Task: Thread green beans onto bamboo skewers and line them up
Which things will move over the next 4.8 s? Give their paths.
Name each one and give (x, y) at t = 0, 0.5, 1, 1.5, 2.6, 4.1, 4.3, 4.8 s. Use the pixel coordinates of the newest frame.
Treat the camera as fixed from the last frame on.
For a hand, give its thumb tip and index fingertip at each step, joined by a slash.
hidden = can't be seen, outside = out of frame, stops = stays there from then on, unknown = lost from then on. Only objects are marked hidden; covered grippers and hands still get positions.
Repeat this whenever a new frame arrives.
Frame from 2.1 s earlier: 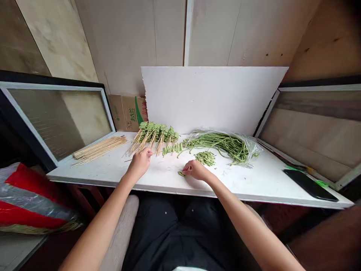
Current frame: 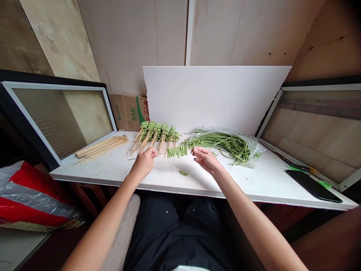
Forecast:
short green bean piece: (184, 172) (184, 172) (184, 172) (184, 172) (186, 162) (190, 150) stops
right hand: (194, 150)/(193, 150) (192, 149)/(191, 150) (193, 148)/(192, 150) (189, 150)/(189, 153) (187, 164)/(187, 164) (193, 149)/(191, 151) stops

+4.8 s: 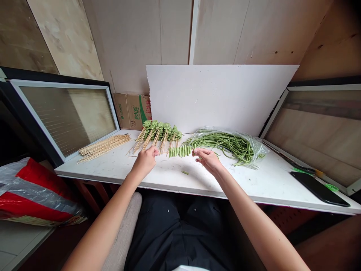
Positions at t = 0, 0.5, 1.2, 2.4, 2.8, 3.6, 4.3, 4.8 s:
short green bean piece: (185, 172) (185, 172) (185, 172) (195, 149) stops

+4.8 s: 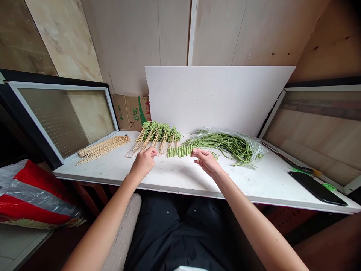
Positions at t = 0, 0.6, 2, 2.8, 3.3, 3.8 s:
bamboo skewer threaded with green bean pieces: (177, 152) (176, 152) (182, 145) (148, 142) (131, 140) (136, 140)
left hand: (150, 157)/(156, 156) (151, 157)/(156, 156) (146, 156)/(149, 158) unknown
right hand: (194, 150)/(192, 153) (192, 153)/(192, 154) (205, 143)/(201, 143) (191, 154)/(189, 155) (178, 164)/(179, 164) (181, 171)/(183, 169)

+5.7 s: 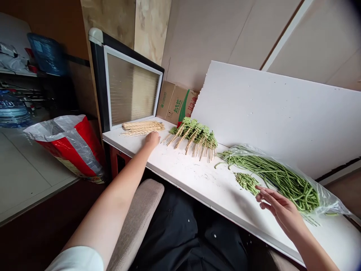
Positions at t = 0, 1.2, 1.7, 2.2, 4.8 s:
bare bamboo skewer: hidden hidden hidden (135, 129) (180, 161)
left hand: (160, 138)/(157, 138) (122, 134)/(122, 126) (121, 134)/(123, 128) (122, 130)/(124, 127) (189, 160)/(187, 159)

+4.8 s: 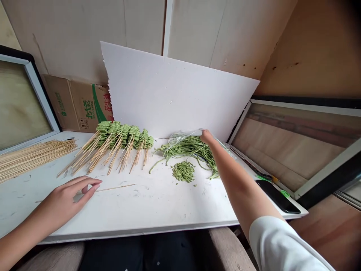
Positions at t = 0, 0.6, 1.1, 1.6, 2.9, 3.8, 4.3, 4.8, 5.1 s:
long green bean: hidden hidden hidden hidden (175, 72) (118, 164) (101, 215) (76, 228) (71, 222)
left hand: (96, 187)/(99, 184) (112, 185)/(114, 182) (113, 185)/(116, 184) (110, 186)/(113, 185) (106, 170)/(108, 162) (68, 180)/(86, 177) (135, 195)/(140, 176) (143, 199)/(145, 206) (142, 196)/(143, 198)
right hand: (196, 137)/(197, 134) (188, 138)/(188, 138) (192, 141)/(190, 139) (199, 145)/(198, 146) (173, 42)/(174, 48) (168, 131)/(170, 140) (159, 180)/(162, 185) (156, 202)/(158, 189) (157, 205)/(158, 192)

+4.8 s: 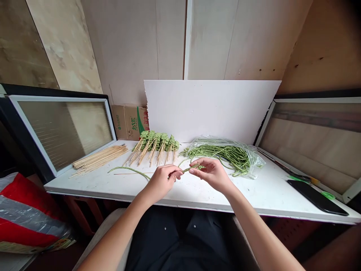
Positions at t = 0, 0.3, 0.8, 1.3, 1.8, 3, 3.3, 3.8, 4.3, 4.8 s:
long green bean: (151, 180) (149, 176) (151, 182) (148, 187) (150, 189) (147, 191) (147, 186) stops
left hand: (181, 171)/(182, 177) (180, 170)/(180, 173) (186, 174)/(186, 173) (189, 177)/(188, 176) (187, 175)/(188, 184) (188, 179)/(183, 190) (189, 178)/(189, 185) (182, 170)/(187, 167) (184, 174)/(182, 165) (185, 177)/(183, 172)
right hand: (189, 171)/(189, 167) (190, 171)/(189, 167) (191, 173)/(191, 171) (192, 171)/(188, 175) (187, 172)/(188, 176) (190, 171)/(187, 178) (189, 171)/(188, 175) (205, 162)/(208, 163) (207, 156)/(206, 154) (183, 177)/(181, 175)

